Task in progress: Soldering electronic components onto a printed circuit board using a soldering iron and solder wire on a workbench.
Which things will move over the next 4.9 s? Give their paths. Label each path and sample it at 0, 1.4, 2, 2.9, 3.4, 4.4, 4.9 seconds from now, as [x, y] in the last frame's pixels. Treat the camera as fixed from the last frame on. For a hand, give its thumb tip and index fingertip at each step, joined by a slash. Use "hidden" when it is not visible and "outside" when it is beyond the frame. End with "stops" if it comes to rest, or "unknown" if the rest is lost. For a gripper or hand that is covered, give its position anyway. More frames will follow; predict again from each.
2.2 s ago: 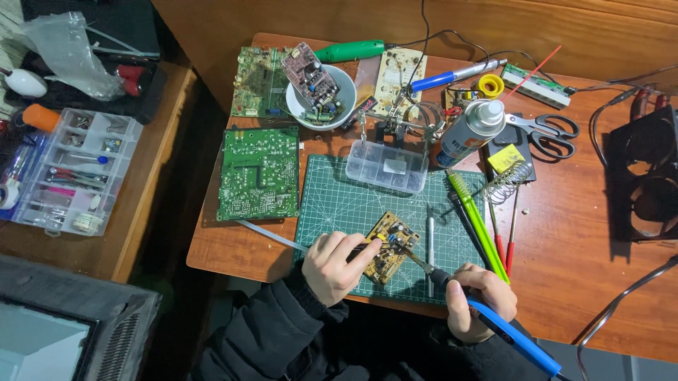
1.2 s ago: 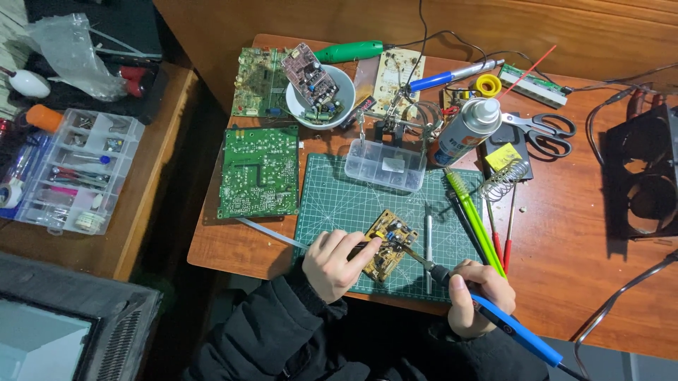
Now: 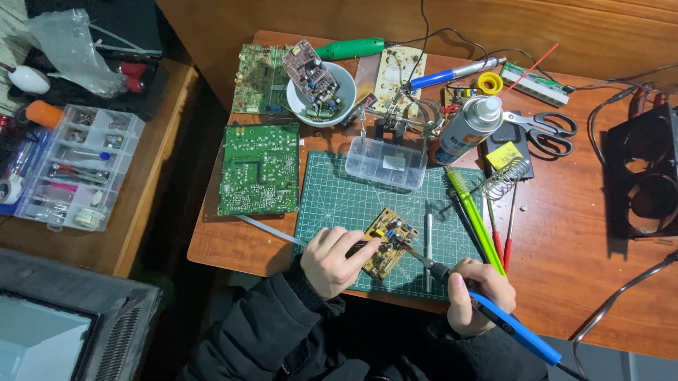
blue soldering iron: [482, 304] [496, 288] [500, 290] [498, 292] [498, 293] [466, 293] [465, 292]
black tweezers: [358, 246] [380, 253] [367, 243] [361, 242] stops
right hand: [454, 273]/[454, 280] [470, 267]/[475, 263] [475, 268]/[480, 268] [472, 269]/[477, 269] [470, 272]/[476, 270] [433, 268]/[443, 266] [429, 269]/[439, 264]

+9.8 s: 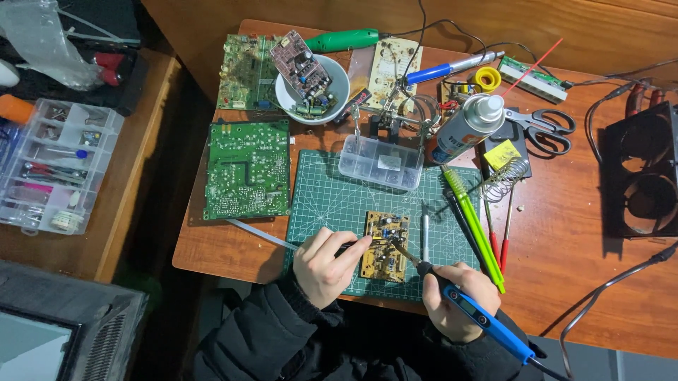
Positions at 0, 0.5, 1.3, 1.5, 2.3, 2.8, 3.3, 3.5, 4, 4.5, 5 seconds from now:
blue soldering iron: [462, 302] [463, 302] [463, 301] [463, 301] [465, 299] [466, 298] [468, 297] [468, 295] [468, 296] [473, 293] [467, 297]

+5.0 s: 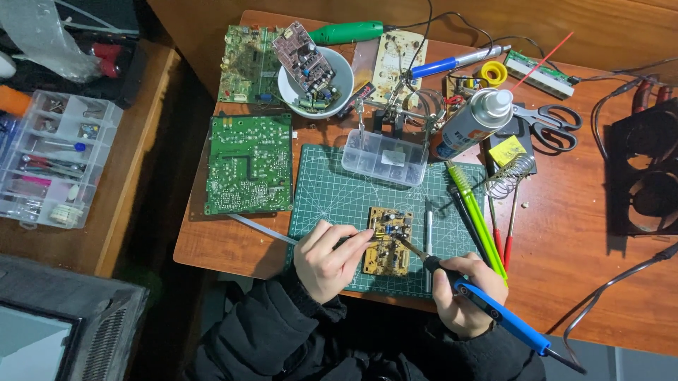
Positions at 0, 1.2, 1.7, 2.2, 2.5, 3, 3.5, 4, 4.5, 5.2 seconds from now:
blue soldering iron: [471, 293] [467, 299] [463, 303] [463, 305] [462, 304] [462, 300] [470, 294] [475, 298] [476, 300] [465, 309]
black tweezers: [344, 239] [343, 240] [342, 240] [343, 240] [342, 239] [343, 239] [333, 235] [338, 221] hidden hidden
left hand: [368, 238]/[369, 230] [366, 237]/[368, 229] [367, 238]/[368, 228] [366, 238]/[367, 228] [365, 238]/[367, 229] [367, 239]/[368, 230] [360, 227]/[360, 221] [356, 220]/[349, 207] [390, 284]/[394, 217] [393, 280]/[394, 218]
right hand: [438, 271]/[443, 265] [433, 274]/[440, 268] [431, 279]/[440, 268] [429, 281]/[439, 273] [428, 279]/[438, 272] [429, 278]/[436, 271] [434, 273]/[440, 266] [441, 276]/[447, 268] [443, 278]/[448, 271] [437, 287]/[443, 280]

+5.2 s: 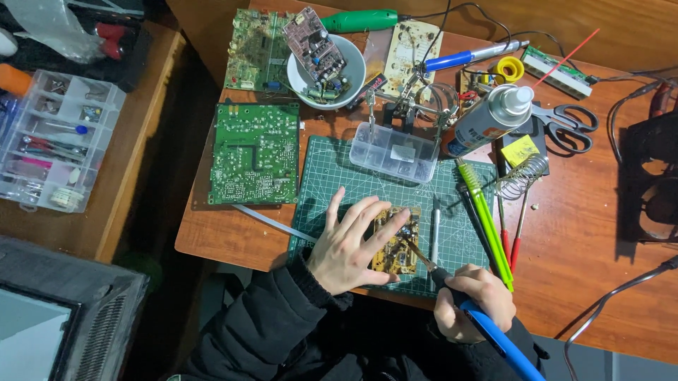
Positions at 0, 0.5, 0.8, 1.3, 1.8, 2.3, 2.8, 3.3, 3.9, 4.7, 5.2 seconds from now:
left hand: [397, 278]/[402, 216] [399, 273]/[399, 214] [400, 273]/[392, 205] [405, 277]/[390, 201] [407, 278]/[392, 205] [405, 278]/[394, 207] [404, 274]/[395, 211] [404, 279]/[402, 218] [400, 276]/[391, 210] stops
right hand: [443, 288]/[449, 281] [443, 288]/[450, 280] [441, 281]/[447, 278] [436, 279]/[445, 271] [433, 279]/[440, 268] [439, 279]/[447, 272] [439, 285]/[447, 274] [442, 286]/[449, 277] [452, 285]/[459, 276] [438, 279]/[444, 270] [438, 276]/[445, 268]

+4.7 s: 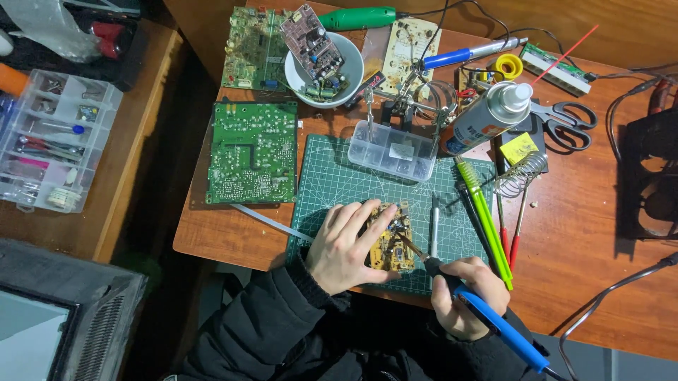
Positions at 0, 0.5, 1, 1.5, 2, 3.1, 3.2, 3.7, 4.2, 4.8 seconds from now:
blue soldering iron: [470, 300] [471, 299] [468, 300] [463, 301] [463, 302] [474, 308] [479, 309] [474, 310] stops
left hand: [394, 274]/[391, 208] [392, 272]/[392, 208] [403, 276]/[389, 205] [404, 275]/[389, 207] [404, 275]/[392, 208] [394, 271]/[388, 219] [392, 269]/[390, 220] [392, 270]/[389, 224] [393, 275]/[391, 229] [393, 272]/[398, 220]
right hand: [437, 277]/[443, 269] [437, 275]/[444, 267] [434, 277]/[445, 266] [431, 277]/[443, 266] [430, 280]/[443, 267] [449, 277]/[457, 276] [458, 278]/[462, 278] [448, 281]/[456, 279] [439, 288]/[447, 283] [444, 286]/[447, 282]

